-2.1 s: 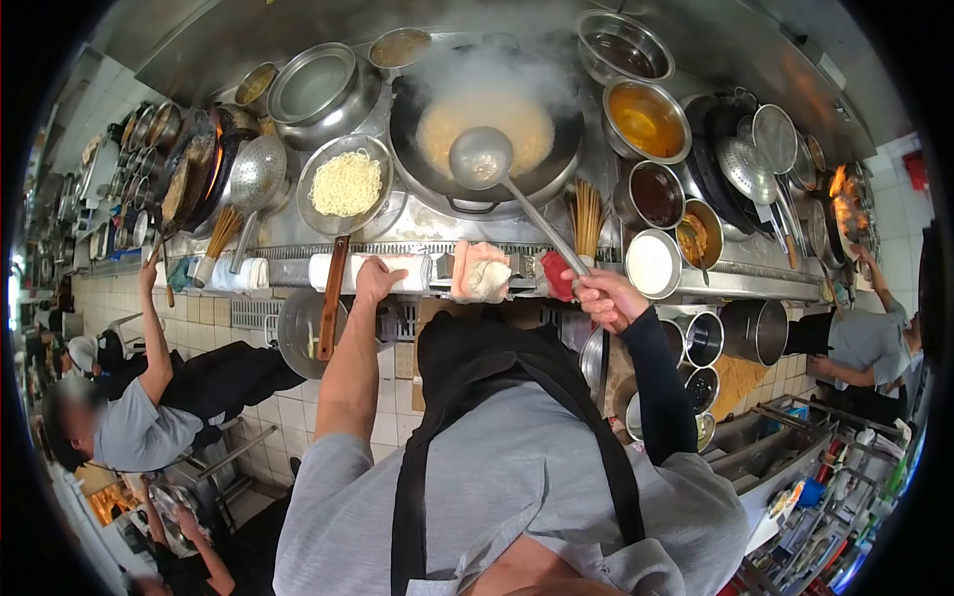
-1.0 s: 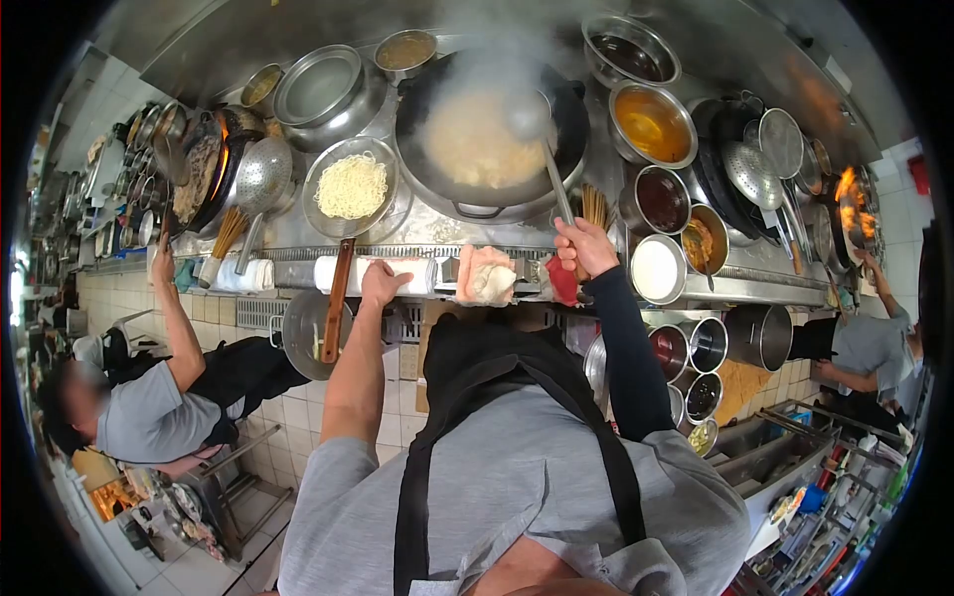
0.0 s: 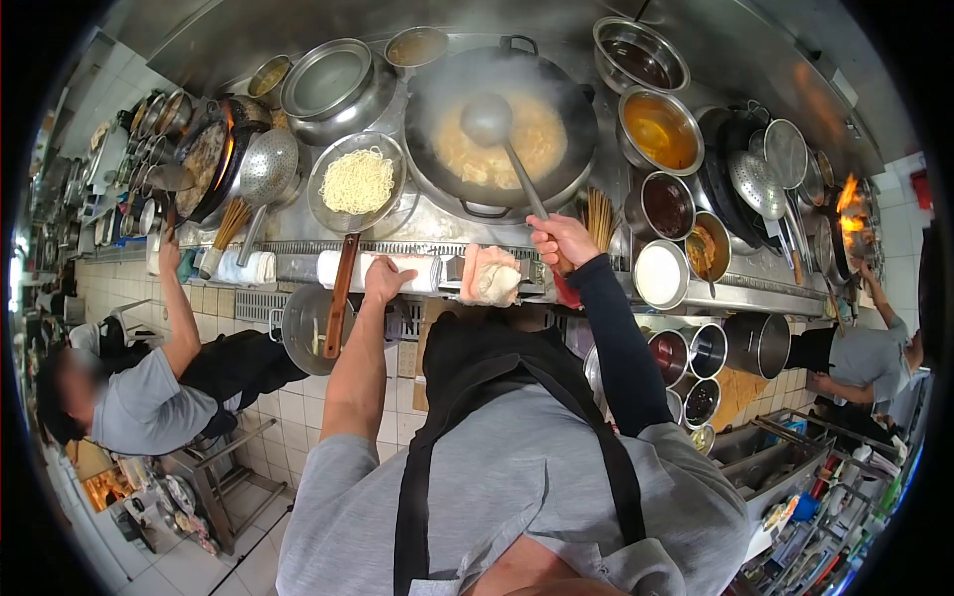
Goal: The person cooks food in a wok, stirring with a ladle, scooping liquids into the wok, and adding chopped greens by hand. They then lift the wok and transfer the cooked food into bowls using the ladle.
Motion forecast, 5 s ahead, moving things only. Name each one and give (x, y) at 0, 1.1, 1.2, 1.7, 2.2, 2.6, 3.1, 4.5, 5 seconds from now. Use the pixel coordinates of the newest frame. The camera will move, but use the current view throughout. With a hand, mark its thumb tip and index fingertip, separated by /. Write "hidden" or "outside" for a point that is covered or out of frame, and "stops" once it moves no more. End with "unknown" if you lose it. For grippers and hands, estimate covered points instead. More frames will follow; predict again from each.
long steel ladle with wooden grip: (517, 165) (551, 203) (552, 204) (554, 188) (555, 187) (544, 192) (543, 192) (504, 160) (531, 165)
left hand: (415, 275)/(392, 276) (414, 275)/(391, 274) (414, 275)/(391, 273) (415, 275)/(392, 274) (414, 274)/(391, 274) (415, 275)/(392, 274) (415, 275)/(392, 274) (492, 220)/(495, 214) (488, 216)/(494, 211)
right hand: (536, 219)/(537, 224) (601, 282)/(587, 279) (602, 279)/(588, 276) (614, 264)/(601, 261) (614, 264)/(602, 260) (602, 269)/(590, 264) (592, 269)/(575, 266) (524, 233)/(521, 223) (523, 252)/(530, 240)

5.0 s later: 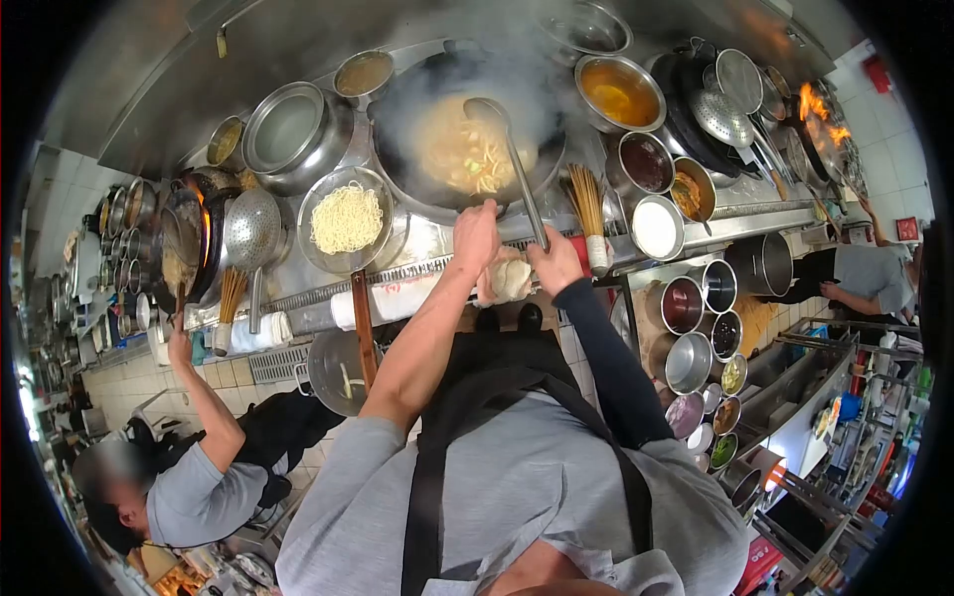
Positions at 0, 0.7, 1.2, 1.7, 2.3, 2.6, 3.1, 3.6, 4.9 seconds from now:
long steel ladle with wooden grip: (516, 161) (683, 275) (668, 275) (675, 280) (685, 282) (683, 280) (685, 281) (688, 280) (543, 171)
left hand: (488, 220)/(492, 213) (619, 231)/(611, 223) (633, 232)/(631, 232) (632, 234)/(632, 233) (632, 234)/(632, 234) (633, 234)/(633, 234) (633, 233)/(633, 234) (613, 276)/(609, 278) (432, 314)/(426, 315)
right hand: (532, 245)/(534, 231) (652, 360)/(658, 351) (642, 361)/(656, 350) (655, 366)/(665, 357) (675, 361)/(672, 353) (673, 361)/(669, 358) (681, 360)/(676, 355) (683, 364)/(669, 351) (580, 224)/(556, 224)

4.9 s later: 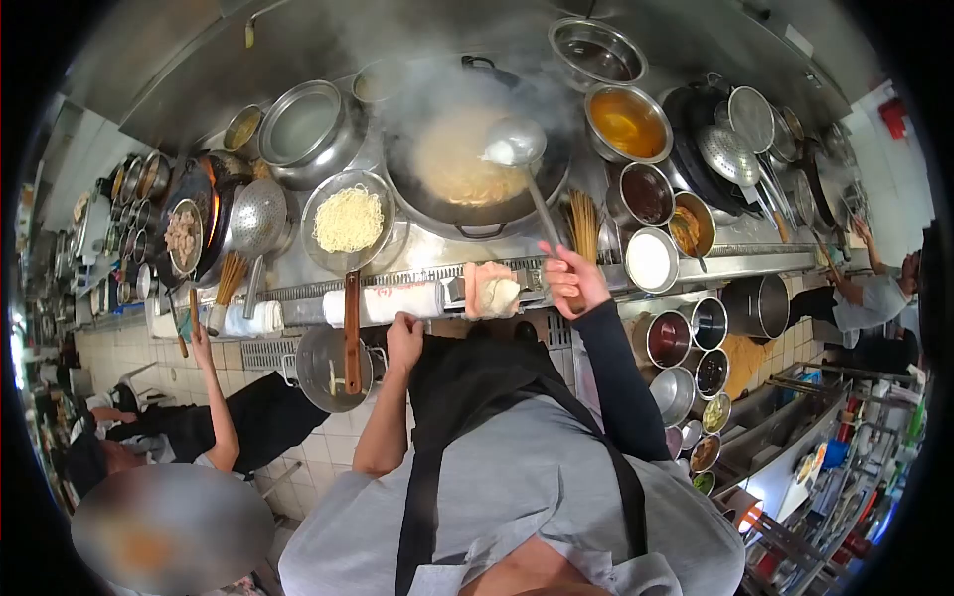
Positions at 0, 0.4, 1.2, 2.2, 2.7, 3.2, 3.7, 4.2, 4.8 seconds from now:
long steel ladle with wooden grip: (537, 194) (529, 183) (489, 179) (508, 201) (528, 182) (534, 167) (504, 185) (526, 189) (510, 182)
left hand: (419, 322)/(413, 322) (406, 404)/(403, 404) (440, 305)/(439, 305) (447, 259)/(439, 249) (489, 240)/(489, 234) (487, 244)/(483, 234) (464, 286)/(461, 282) (460, 302)/(456, 296) (462, 309)/(458, 302)
right hand: (568, 248)/(545, 246) (561, 229)/(545, 230) (518, 243)/(516, 240) (544, 254)/(539, 233) (548, 255)/(556, 222) (537, 233)/(547, 206) (538, 271)/(543, 237) (549, 262)/(553, 232) (512, 247)/(518, 226)

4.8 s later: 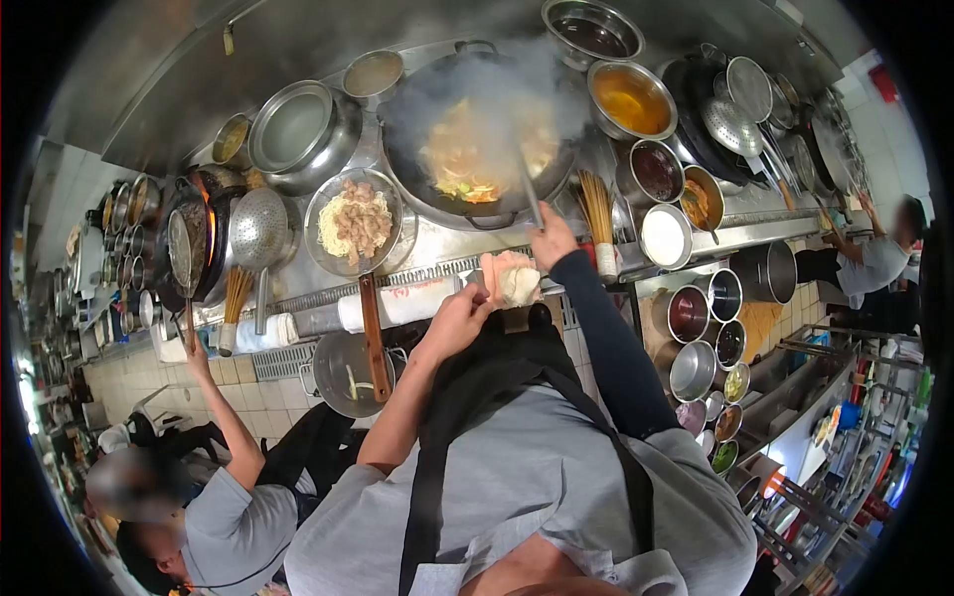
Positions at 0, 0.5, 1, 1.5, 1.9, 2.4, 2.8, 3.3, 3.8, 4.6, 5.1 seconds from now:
long steel ladle with wooden grip: (525, 170) (530, 182) (509, 161) (533, 195) (528, 188) (517, 175) (516, 167) (491, 162) (494, 159) (540, 190) (530, 166)
left hand: (490, 305)/(484, 298) (478, 307)/(473, 300) (491, 314)/(485, 305) (487, 312)/(481, 304) (475, 317)/(469, 307) (501, 248)/(498, 228) (507, 251)/(505, 223) (510, 262)/(507, 241) (495, 231)/(497, 224) (518, 254)/(496, 227) (473, 314)/(469, 308)
right hand: (533, 236)/(535, 214) (533, 261)/(537, 249) (522, 203)/(518, 198) (548, 269)/(542, 255) (529, 237)/(532, 225) (535, 246)/(530, 246) (532, 243)/(538, 227) (519, 227)/(511, 223) (533, 236)/(534, 209) (600, 276)/(600, 244) (544, 221)/(541, 214)

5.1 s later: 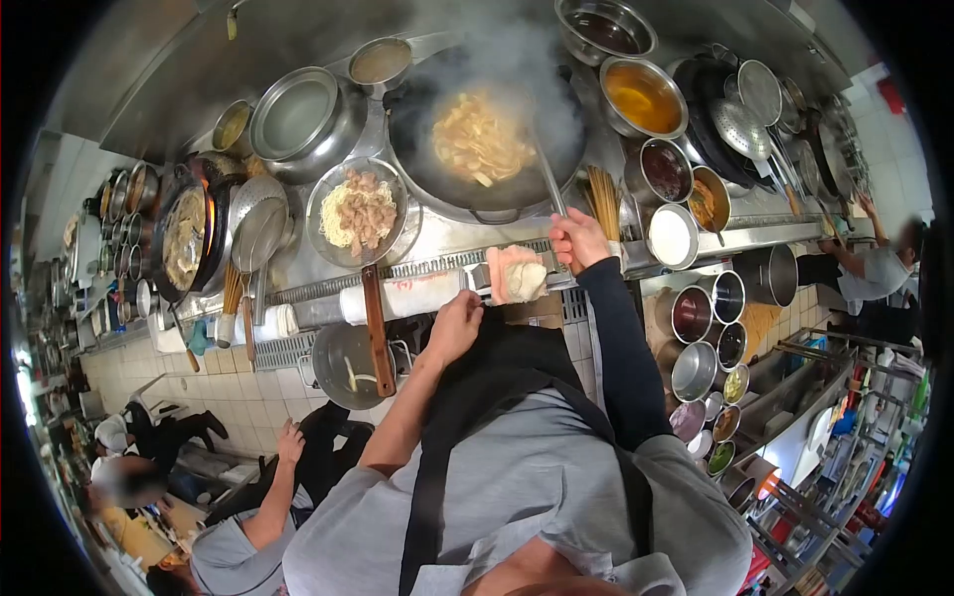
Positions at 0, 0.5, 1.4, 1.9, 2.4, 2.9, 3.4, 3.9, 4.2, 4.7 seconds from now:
long steel ladle with wooden grip: (543, 161) (510, 169) (568, 161) (456, 314) (376, 398) (381, 382) (359, 394) (528, 156) (522, 166) (528, 173)
left hand: (480, 309)/(476, 303) (478, 306)/(473, 299) (412, 394)/(420, 392) (394, 400)/(398, 389) (406, 481)/(402, 479) (427, 489)/(423, 488) (405, 449)/(404, 450) (431, 413)/(428, 413) (428, 395)/(427, 395) (425, 388)/(427, 386)
right hand: (555, 217)/(552, 211) (583, 223)/(578, 200) (581, 252)/(571, 246) (528, 413)/(511, 402) (408, 428)/(413, 428) (404, 401)/(412, 409) (455, 427)/(434, 432) (552, 230)/(558, 219) (556, 234)/(550, 234) (572, 229)/(571, 235)

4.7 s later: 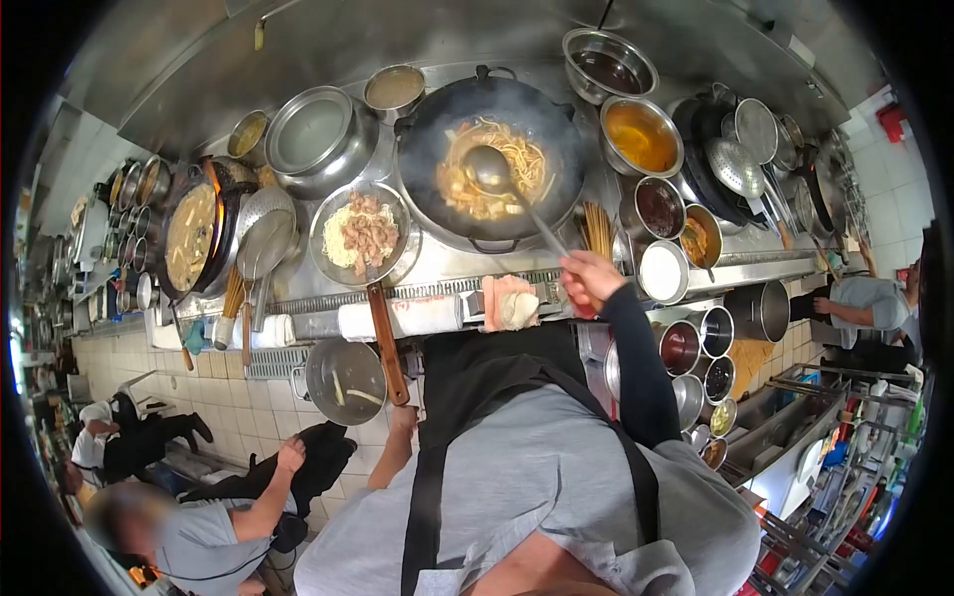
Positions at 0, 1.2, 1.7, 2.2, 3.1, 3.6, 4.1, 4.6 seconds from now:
long steel ladle with wooden grip: (525, 206) (730, 354) (681, 583) (672, 588) outside (675, 592) outside (677, 588)
left hand: (414, 408)/(416, 407) (438, 364)/(438, 365) (488, 378)/(485, 378) (521, 399)/(519, 398) (523, 397)/(520, 394) (493, 397)/(490, 392) (512, 399)/(511, 394) (506, 398)/(503, 395)
right hand: (564, 260)/(562, 266) (674, 413)/(676, 406) (648, 582)/(648, 583) outside outside outside outside outside/(660, 595)

